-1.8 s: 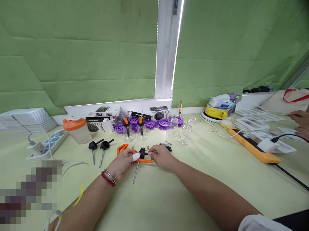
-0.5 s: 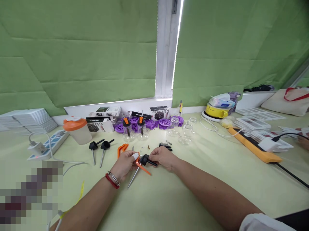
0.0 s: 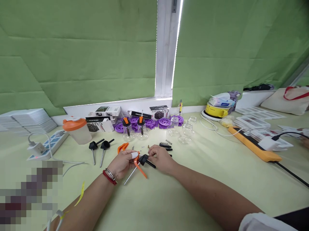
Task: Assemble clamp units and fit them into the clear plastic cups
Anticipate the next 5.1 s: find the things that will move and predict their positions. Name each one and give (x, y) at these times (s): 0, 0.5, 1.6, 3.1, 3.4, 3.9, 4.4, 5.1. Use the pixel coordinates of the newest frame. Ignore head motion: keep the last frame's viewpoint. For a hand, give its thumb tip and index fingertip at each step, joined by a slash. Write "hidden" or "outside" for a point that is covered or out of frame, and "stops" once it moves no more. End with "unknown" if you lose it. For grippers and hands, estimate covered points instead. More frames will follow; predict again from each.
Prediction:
black pump head with metal spout: (143, 160) (146, 162) (150, 163) (151, 157) (151, 158) (150, 159) (150, 159) (79, 139)
orange L-shaped lever: (139, 167) (144, 171) (146, 178) (105, 169) hidden hidden hidden (113, 150)
left hand: (140, 153)/(140, 153) (145, 161)/(145, 159) (125, 149)/(125, 150) (115, 149)/(111, 151) (114, 145)/(114, 145) (113, 149)/(118, 148) (115, 147)/(117, 148) (89, 146)/(85, 140)
right hand: (150, 159)/(151, 160) (149, 159)/(149, 159) (143, 167)/(145, 164) (145, 156)/(149, 156) (144, 160)/(147, 158) (144, 160)/(147, 160) (144, 160)/(146, 159) (149, 148)/(147, 147)

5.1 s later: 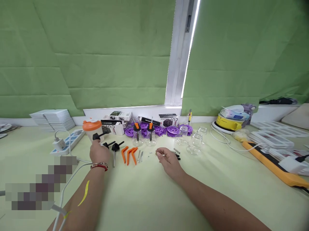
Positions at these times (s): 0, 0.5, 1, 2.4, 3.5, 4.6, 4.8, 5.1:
black pump head with metal spout: (97, 138) (98, 147) stops
black pump head with orange lever and metal spout: (151, 128) (151, 128) (151, 128) (143, 164) (143, 171) (138, 167) (134, 161) (132, 159)
clear flask-shaped cup: (151, 141) (151, 141) (151, 141) (139, 191) (141, 198) (141, 196) (145, 183) (149, 169)
black plastic pump tube: (151, 137) (151, 137) (151, 137) (140, 192) (141, 199) (141, 194) (144, 181) (148, 167)
left hand: (103, 146)/(100, 140) (108, 152)/(106, 150) (138, 136)/(131, 126) (146, 160)/(146, 157) (151, 166)/(151, 170) (145, 162)/(145, 162) (138, 155)/(139, 154) (134, 151)/(135, 152)
right hand: (158, 153)/(156, 152) (155, 160)/(152, 162) (149, 174)/(148, 175) (164, 154)/(161, 165) (161, 158)/(164, 165) (163, 158)/(159, 160) (162, 160)/(159, 162) (160, 151)/(157, 158)

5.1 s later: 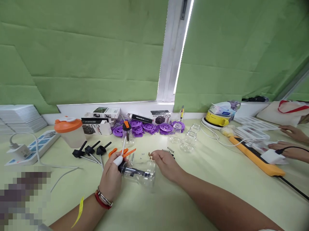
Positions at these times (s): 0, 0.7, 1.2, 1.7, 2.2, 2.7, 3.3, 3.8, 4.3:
black pump head with orange lever and metal spout: (121, 166) (125, 169) (127, 168) (127, 168) (125, 166) (125, 164) (126, 166) stops
clear flask-shaped cup: (141, 174) (148, 169) (150, 173) (149, 175) (161, 172) (206, 159) (190, 147) (185, 140) (182, 140)
black plastic pump tube: (140, 173) (146, 167) (146, 170) (146, 172) (143, 165) (143, 163) (144, 166) stops
left hand: (124, 157)/(124, 157) (125, 155)/(130, 164) (125, 157)/(130, 162) (126, 157)/(131, 162) (122, 152)/(128, 160) (122, 152)/(128, 159) (125, 153)/(130, 159) stops
right hand: (153, 154)/(150, 161) (155, 184)/(152, 156) (161, 163)/(153, 153) (155, 175)/(150, 157) (163, 183)/(155, 154) (197, 161)/(206, 154) (185, 150)/(194, 139) (179, 145)/(191, 134) (172, 149)/(169, 151)

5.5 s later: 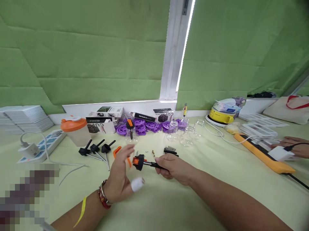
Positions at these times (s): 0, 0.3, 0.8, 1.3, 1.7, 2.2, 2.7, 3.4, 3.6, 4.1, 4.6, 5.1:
black pump head with orange lever and metal spout: (139, 162) (137, 165) (139, 167) (141, 165) (139, 165) (138, 165) (138, 165) (138, 164) (138, 164) (138, 164) (137, 163) (142, 175)
black plastic pump tube: (158, 166) (156, 166) (155, 166) (153, 163) (152, 163) (151, 163) (152, 163) (152, 162) (152, 162) (152, 161) (158, 162) (163, 162)
left hand: (140, 176)/(134, 152) (144, 169)/(141, 161) (144, 169)/(138, 160) (147, 168)/(143, 166) (145, 168)/(141, 165) (146, 167)/(141, 164) (145, 167)/(141, 163) (145, 166)/(141, 164) (145, 166)/(140, 164) (145, 166)/(140, 164) (142, 165)/(136, 163) (144, 179)/(139, 177)
right hand: (155, 158)/(159, 174) (158, 165)/(155, 167) (156, 168)/(151, 164) (153, 165)/(149, 160) (153, 164)/(149, 161) (153, 165)/(149, 161) (153, 165)/(150, 161) (153, 164)/(149, 161) (153, 164)/(150, 161) (153, 164)/(149, 159) (159, 163)/(157, 163) (164, 163)/(164, 164)

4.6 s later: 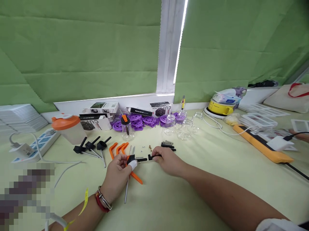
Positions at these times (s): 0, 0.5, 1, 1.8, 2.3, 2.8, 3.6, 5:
black pump head with orange lever and metal spout: (132, 159) (138, 170) (140, 171) (141, 169) hidden hidden hidden hidden
black plastic pump tube: (154, 157) (159, 156) (161, 157) (163, 159) (174, 169) (169, 161) (168, 165) (168, 161)
left hand: (136, 161)/(132, 159) (139, 174)/(135, 173) (146, 177)/(147, 164) (147, 172)/(148, 156) (145, 179)/(155, 169) (146, 175)/(155, 164) stops
right hand: (155, 158)/(153, 158) (160, 157)/(160, 159) (162, 156)/(164, 159) (165, 158)/(167, 159) (173, 172)/(172, 170) (178, 159)/(175, 161) (179, 169)/(176, 169) (169, 183)/(166, 183)

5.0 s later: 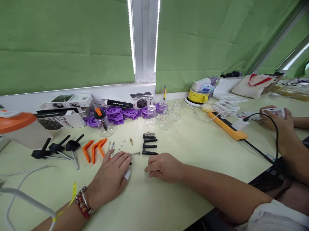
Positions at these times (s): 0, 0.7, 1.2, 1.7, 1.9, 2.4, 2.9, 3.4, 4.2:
black pump head with orange lever and metal spout: hidden hidden hidden hidden hidden hidden (115, 164) (123, 167) (122, 166)
small metal coil spring: (135, 153) (135, 153) (135, 153) (135, 153) (135, 153) (133, 153) (152, 132) (150, 133) (150, 133)
left hand: (125, 171)/(133, 160) (123, 172)/(133, 160) (123, 174)/(133, 160) (123, 173)/(133, 161) (122, 174)/(133, 161) (123, 172)/(133, 160) (117, 169)/(113, 168) (113, 175)/(120, 154) (118, 174)/(124, 164)
right hand: (149, 174)/(146, 174) (148, 132)/(145, 134) (147, 134)/(144, 136) (147, 133)/(144, 136) (147, 133)/(144, 135) (135, 153)/(137, 154) (153, 132)/(158, 137) (137, 151)/(131, 148) (129, 186)/(123, 159)

